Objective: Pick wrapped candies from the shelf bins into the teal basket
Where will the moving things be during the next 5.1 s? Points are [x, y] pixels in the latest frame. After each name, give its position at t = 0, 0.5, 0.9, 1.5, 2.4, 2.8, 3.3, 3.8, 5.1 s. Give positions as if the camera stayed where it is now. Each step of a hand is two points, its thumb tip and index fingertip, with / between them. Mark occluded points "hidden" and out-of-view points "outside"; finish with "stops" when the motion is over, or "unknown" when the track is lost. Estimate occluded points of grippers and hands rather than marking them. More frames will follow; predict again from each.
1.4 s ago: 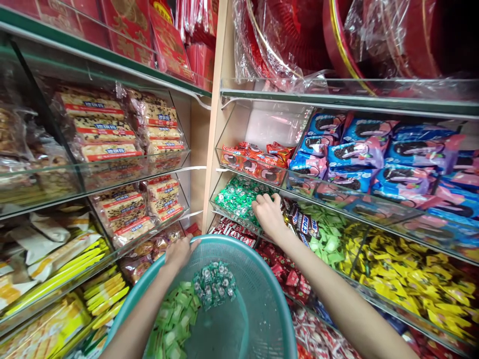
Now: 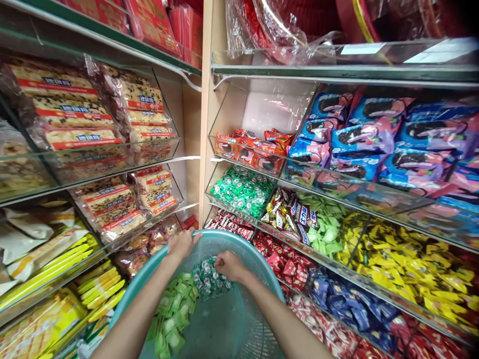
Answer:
teal plastic basket: [202, 306] [203, 304] [202, 301] [205, 299] [204, 304] [205, 305] [203, 307] [204, 305] [202, 295]
green-and-white wrapped candy: hidden hidden hidden hidden [248, 194] [213, 231] [209, 260] [210, 259] hidden
left hand: [202, 232]/[194, 236] [201, 232]/[195, 236] [202, 232]/[196, 235] [198, 230]/[192, 232] [194, 232]/[189, 233] [196, 232]/[190, 233] [193, 233]/[188, 235] stops
right hand: [221, 267]/[215, 271] [220, 263]/[216, 265] [217, 261]/[215, 262] [245, 197]/[244, 200] [252, 197]/[249, 199] [218, 224]/[220, 230] [214, 256]/[213, 262] [214, 258]/[216, 264] [219, 192]/[222, 195]

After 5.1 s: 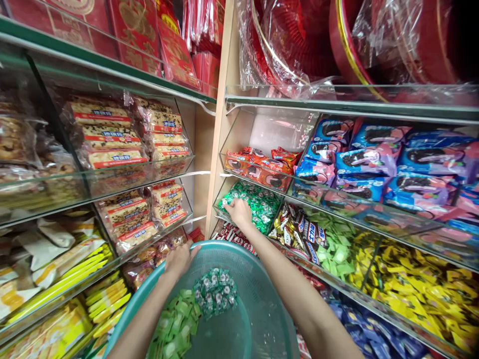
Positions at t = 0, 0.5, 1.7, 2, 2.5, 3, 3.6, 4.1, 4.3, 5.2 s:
teal plastic basket: [207, 314] [208, 312] [208, 331] [207, 329] [208, 320] [207, 315] [208, 312] [208, 312] [207, 312] [207, 322]
green-and-white wrapped candy: [225, 202] [225, 202] [205, 288] [205, 292] hidden hidden hidden hidden hidden hidden
green-and-white wrapped candy: hidden hidden hidden hidden hidden hidden hidden hidden [229, 206] [222, 250]
left hand: [199, 244]/[193, 246] [199, 242]/[193, 245] [208, 247]/[200, 249] [208, 247]/[200, 249] [208, 246]/[201, 248] [202, 246]/[195, 246] stops
right hand: [227, 205]/[230, 209] [226, 205]/[227, 209] [206, 289]/[208, 294] [206, 292]/[207, 297] [208, 271]/[213, 280] [237, 205]/[235, 202] [233, 208]/[232, 205] [228, 209]/[231, 208] [228, 207]/[230, 209] [219, 251]/[218, 256]

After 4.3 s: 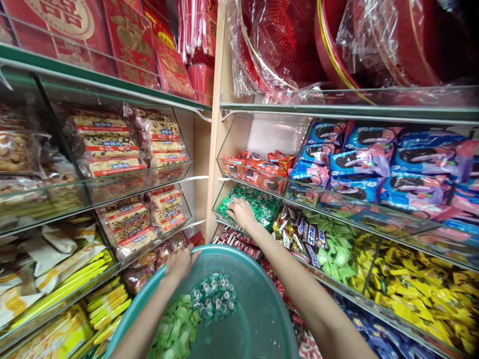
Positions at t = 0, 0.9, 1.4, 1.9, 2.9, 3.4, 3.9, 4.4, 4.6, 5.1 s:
teal plastic basket: [207, 318] [207, 329] [208, 332] [206, 331] [206, 331] [206, 334] [203, 332] [205, 326] [205, 324] [205, 321]
green-and-white wrapped candy: [228, 209] [221, 255] [208, 280] [200, 278] hidden hidden hidden hidden hidden hidden
right hand: [227, 211]/[230, 212] [218, 255]/[217, 260] [212, 287]/[211, 289] [205, 281]/[203, 281] [194, 303]/[194, 296] [204, 294]/[201, 296] [201, 302]/[205, 303] [200, 279]/[204, 279] [221, 225]/[221, 226] [226, 212]/[227, 210]

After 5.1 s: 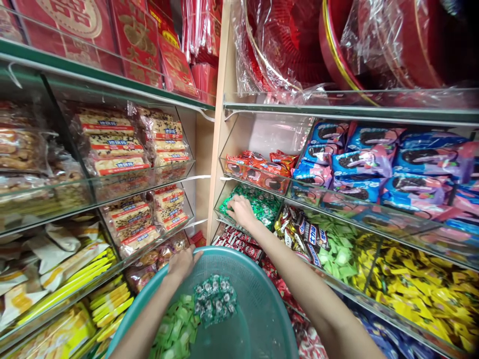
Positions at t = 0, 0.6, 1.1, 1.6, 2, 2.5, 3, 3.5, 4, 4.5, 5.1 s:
teal plastic basket: [207, 319] [207, 320] [207, 321] [208, 329] [208, 331] [207, 329] [209, 322] [209, 317] [209, 319] [210, 327] [202, 329]
green-and-white wrapped candy: hidden [230, 206] [233, 201] [207, 278] [210, 288] [213, 288] hidden hidden hidden hidden hidden
green-and-white wrapped candy: hidden hidden hidden hidden hidden hidden hidden [235, 201] [235, 202] [221, 269] [218, 284]
right hand: [228, 211]/[229, 210] [229, 210]/[231, 211] [235, 197]/[233, 201] [208, 271]/[207, 278] [212, 288]/[214, 298] [216, 287]/[213, 290] [225, 222]/[223, 223] [233, 201]/[239, 200] [235, 201]/[238, 200] [220, 269]/[219, 267] [219, 288]/[219, 284]

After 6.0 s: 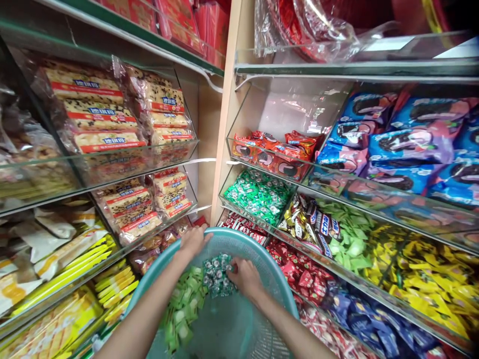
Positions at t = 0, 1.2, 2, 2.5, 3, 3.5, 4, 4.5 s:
teal plastic basket: [215, 302] [213, 289] [215, 286] [215, 292] [216, 292] [214, 286] stops
green-and-white wrapped candy: hidden hidden [238, 190] [229, 223] [225, 251] hidden hidden hidden
right hand: [231, 271]/[230, 269] [233, 272]/[232, 260] [238, 190]/[242, 189] [230, 224]/[234, 225] [226, 252]/[227, 251] [219, 237]/[222, 237] [233, 195]/[235, 192] [235, 194]/[236, 192]

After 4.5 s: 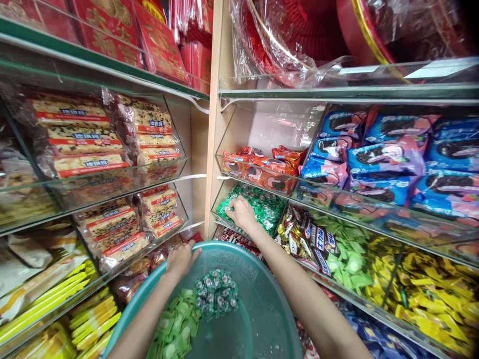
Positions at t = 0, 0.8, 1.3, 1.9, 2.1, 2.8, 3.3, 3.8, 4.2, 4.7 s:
teal plastic basket: [208, 316] [206, 326] [206, 320] [207, 314] [209, 312] [208, 310] [210, 323] [209, 327] [203, 324] [203, 315]
green-and-white wrapped candy: [228, 207] [222, 276] hidden hidden hidden hidden hidden hidden hidden hidden
green-and-white wrapped candy: hidden hidden hidden hidden hidden [242, 201] [234, 210] [210, 285] [210, 281] hidden
right hand: [229, 210]/[230, 208] [224, 277]/[225, 273] [223, 275]/[228, 271] [218, 268]/[219, 269] [220, 233]/[220, 237] [243, 201]/[247, 203] [234, 213]/[235, 219] [210, 283]/[213, 294] [210, 281]/[212, 293] [209, 276]/[211, 289]

